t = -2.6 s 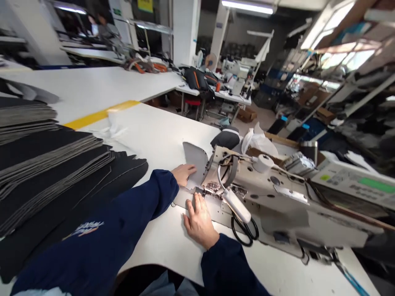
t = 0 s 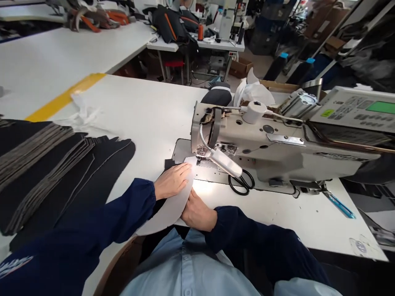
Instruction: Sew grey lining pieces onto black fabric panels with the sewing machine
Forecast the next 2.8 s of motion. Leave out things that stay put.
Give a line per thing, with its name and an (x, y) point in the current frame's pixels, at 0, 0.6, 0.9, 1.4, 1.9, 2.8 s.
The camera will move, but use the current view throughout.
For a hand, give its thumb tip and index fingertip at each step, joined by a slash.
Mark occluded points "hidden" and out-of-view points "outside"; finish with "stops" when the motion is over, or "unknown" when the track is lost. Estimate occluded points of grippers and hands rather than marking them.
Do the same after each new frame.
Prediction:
grey and black fabric panel: (168, 171) (172, 167) (173, 167) (174, 165) (171, 173) (178, 150)
curved grey lining piece: (173, 204) (174, 205) (175, 205) (177, 204) (186, 188) (189, 172)
left hand: (185, 180)/(191, 171) (188, 179)/(193, 172) (190, 178)/(195, 172) (188, 179)/(194, 172) (172, 204)/(186, 199) (187, 170)/(192, 168)
right hand: (178, 208)/(171, 200) (180, 211)/(175, 204) (183, 208)/(177, 200) (182, 209)/(175, 202) (180, 223)/(179, 224) (190, 186)/(190, 189)

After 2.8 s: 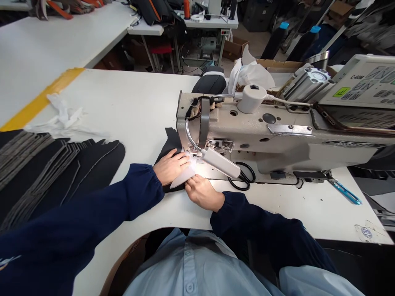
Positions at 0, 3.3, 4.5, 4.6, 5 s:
grey and black fabric panel: (171, 148) (159, 154) hidden hidden hidden
curved grey lining piece: (185, 171) (144, 133) hidden hidden hidden
black fabric strip: hidden hidden (152, 239) (159, 226) (158, 208)
wide grey fabric panel with black reverse: hidden hidden outside outside (149, 177)
left hand: (183, 169)/(189, 166) (180, 139)/(178, 139) outside outside (138, 177)/(151, 160)
right hand: (188, 185)/(188, 188) (188, 178)/(180, 170) (165, 231)/(153, 219) (168, 217)/(155, 209) (167, 203)/(162, 184)

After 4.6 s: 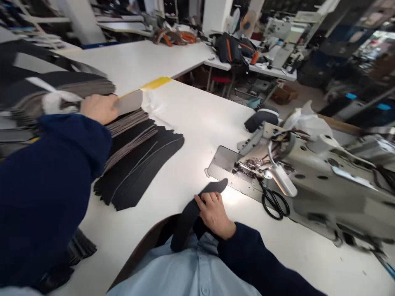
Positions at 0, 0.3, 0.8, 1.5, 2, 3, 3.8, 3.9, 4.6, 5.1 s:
black fabric strip: (193, 210) (195, 195) (194, 194) (189, 205) (193, 198) (213, 207) (226, 190) stops
wide grey fabric panel with black reverse: (127, 104) (201, 168) (204, 167) (209, 166) (213, 166) (218, 165) (222, 160) (222, 160) (226, 162) (227, 159)
left hand: (117, 103)/(117, 102) (196, 164)/(206, 156) unknown
right hand: (201, 207)/(194, 195) (202, 196)/(204, 178) (203, 190)/(206, 175) (204, 190)/(201, 179) (205, 190)/(205, 180) (220, 202)/(220, 186) (222, 204)/(223, 187) (222, 204)/(223, 187) (222, 209)/(218, 202) (220, 205)/(216, 196)

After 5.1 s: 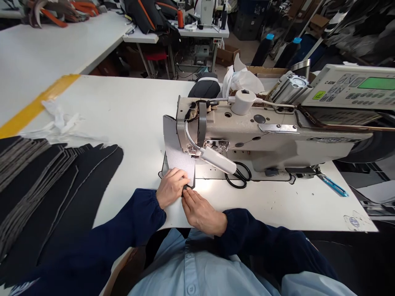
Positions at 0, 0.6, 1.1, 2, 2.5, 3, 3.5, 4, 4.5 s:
black fabric strip: (190, 186) (191, 167) (189, 160) (187, 166) hidden hidden hidden hidden hidden
wide grey fabric panel with black reverse: (177, 154) (174, 136) (174, 130) (173, 132) (174, 193) (159, 215) (150, 228) (154, 249) (161, 242)
black scissors: (236, 173) (236, 173) (236, 173) (236, 173) (236, 173) (236, 173) (236, 173) (233, 169) (232, 186)
left hand: (181, 180)/(189, 185) (187, 164)/(190, 167) (188, 156)/(189, 161) (187, 153)/(189, 155) (165, 226)/(176, 224) (145, 188)/(155, 174) (139, 193)/(144, 181) (171, 203)/(173, 194) (164, 200)/(166, 194)
right hand: (186, 206)/(180, 198) (181, 185)/(181, 174) (179, 185)/(179, 172) (184, 179)/(180, 172) (183, 177)/(183, 161) (182, 210)/(163, 209) (180, 214)/(168, 202) (231, 178)/(227, 169) (233, 195)/(232, 182)

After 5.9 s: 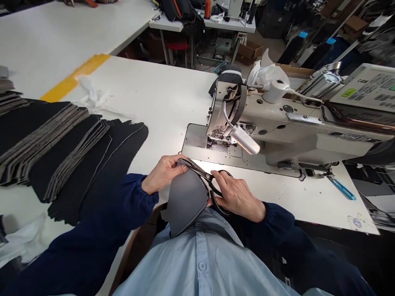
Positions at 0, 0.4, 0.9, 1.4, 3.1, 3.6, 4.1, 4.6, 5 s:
wide grey fabric panel with black reverse: (186, 197) (185, 195) (185, 193) (186, 193) (221, 173) (203, 176) (190, 200) (180, 171) (181, 153)
curved grey lining piece: hidden hidden hidden hidden hidden hidden (92, 170) (144, 185) (181, 187)
black scissors: (209, 180) (211, 179) (209, 179) (211, 179) (250, 169) stops
left hand: (193, 167)/(193, 166) (193, 166)/(191, 164) (190, 164)/(186, 161) (191, 163)/(187, 160) unknown
right hand: (207, 194)/(209, 174) (210, 192)/(211, 175) (207, 194)/(211, 176) (209, 191)/(213, 175) (212, 220)/(209, 230) (204, 181)/(190, 178) (207, 189)/(195, 188) (188, 180)/(179, 173) (191, 189)/(191, 189)

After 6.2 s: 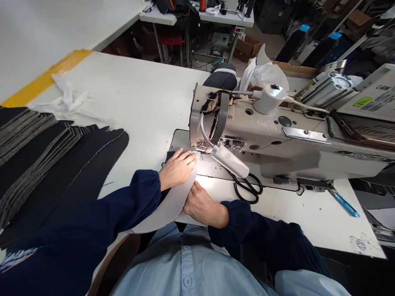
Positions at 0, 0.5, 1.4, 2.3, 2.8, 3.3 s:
wide grey fabric panel with black reverse: (170, 160) (169, 170) (175, 146) (176, 136) (175, 133) (170, 132)
curved grey lining piece: (173, 200) (180, 193) (187, 170) (191, 155) (190, 149) (182, 122)
left hand: (191, 167)/(196, 161) (167, 206)/(183, 196) (186, 167)/(193, 165) (186, 165)/(190, 165) (188, 164)/(190, 164) (193, 163)/(192, 163)
right hand: (186, 198)/(183, 196) (180, 226)/(179, 226) (189, 189)/(187, 190) (187, 180)/(185, 177) (180, 185)/(177, 180) (182, 179)/(184, 179)

